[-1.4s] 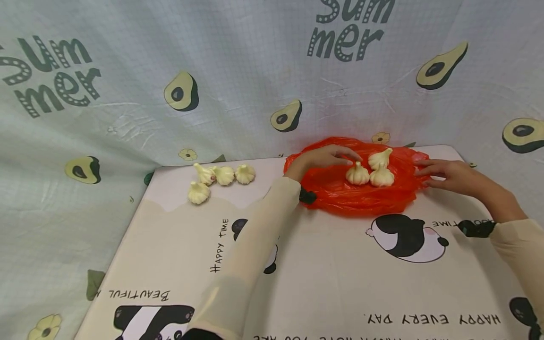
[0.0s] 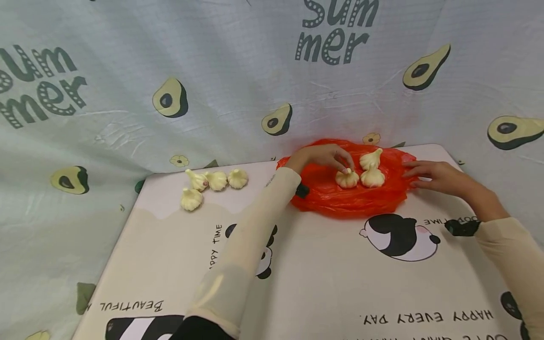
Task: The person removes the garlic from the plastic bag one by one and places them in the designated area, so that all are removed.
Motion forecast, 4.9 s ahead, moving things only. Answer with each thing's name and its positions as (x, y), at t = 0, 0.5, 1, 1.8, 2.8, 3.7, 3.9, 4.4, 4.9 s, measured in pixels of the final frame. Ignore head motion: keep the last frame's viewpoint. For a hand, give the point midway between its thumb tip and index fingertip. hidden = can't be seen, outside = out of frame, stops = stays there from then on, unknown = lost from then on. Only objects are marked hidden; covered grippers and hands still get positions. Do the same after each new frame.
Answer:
white garlic bulb: (347, 178) (347, 179) (346, 177) (331, 183) (302, 200) (281, 197) (279, 196) (271, 196) (262, 193)
left hand: (346, 173) (348, 173) (350, 170) (341, 177) (310, 193) (286, 190) (285, 189) (275, 190) (264, 188)

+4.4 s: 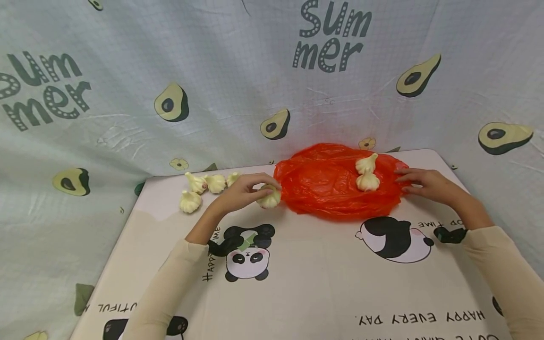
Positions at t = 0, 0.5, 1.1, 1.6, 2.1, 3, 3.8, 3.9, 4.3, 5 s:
white garlic bulb: (269, 197) (260, 195) (242, 195) (230, 195) (218, 198) (212, 202) stops
left hand: (273, 192) (263, 190) (244, 190) (228, 187) (215, 190) (209, 193) stops

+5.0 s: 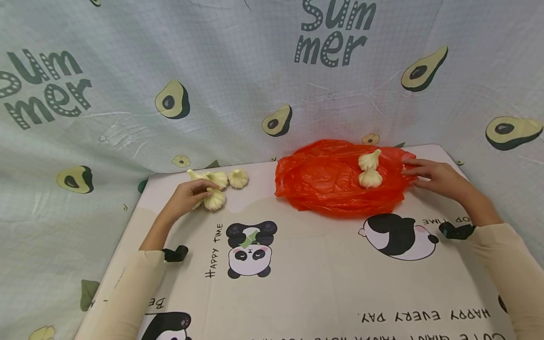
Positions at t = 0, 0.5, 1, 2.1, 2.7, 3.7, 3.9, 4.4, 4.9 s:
left hand: (212, 191) (210, 185) (225, 180) (257, 177) (274, 172) (308, 166) (314, 165) (331, 167) (345, 168)
right hand: (403, 181) (402, 178) (402, 178) (398, 179) (395, 179) stops

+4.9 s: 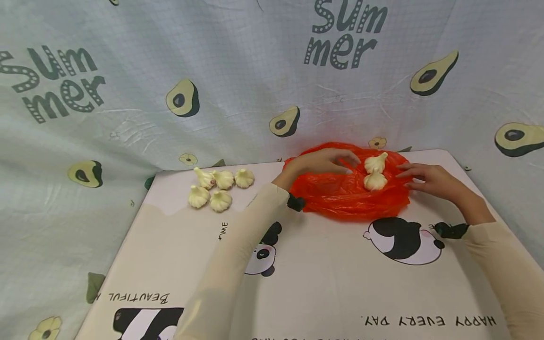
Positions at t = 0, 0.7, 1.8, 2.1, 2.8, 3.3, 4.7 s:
white garlic bulb: (375, 181) (375, 181) (375, 182) (375, 183) (363, 174) (356, 181) (318, 189)
left hand: (351, 170) (369, 169) (378, 176) (377, 178) (371, 166) (366, 172) (321, 183)

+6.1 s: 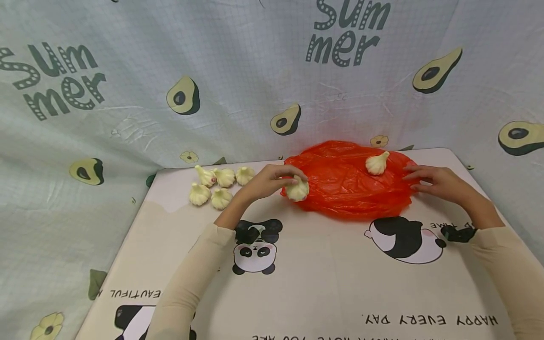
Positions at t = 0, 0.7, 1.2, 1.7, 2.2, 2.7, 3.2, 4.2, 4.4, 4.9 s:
white garlic bulb: (297, 190) (287, 189) (270, 192) (255, 192) (245, 193) stops
left hand: (298, 182) (287, 182) (271, 183) (256, 184) (245, 185) (243, 184) (243, 185) (245, 187) (246, 187) (245, 180)

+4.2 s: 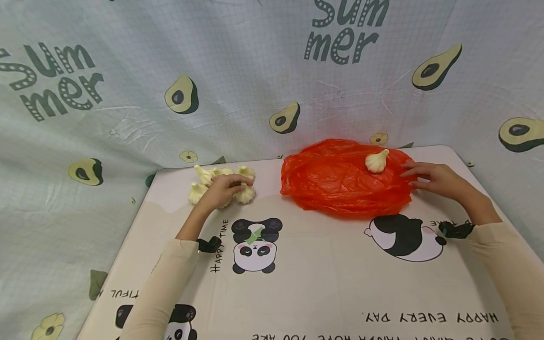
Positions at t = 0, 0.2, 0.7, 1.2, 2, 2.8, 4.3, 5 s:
white garlic bulb: (377, 161) (377, 161) (377, 161) (377, 161) (377, 161) (377, 161) (377, 162) (372, 176)
left hand: (245, 187) (245, 187) (245, 180) (252, 169) (279, 161) (305, 163) (378, 155) (375, 172)

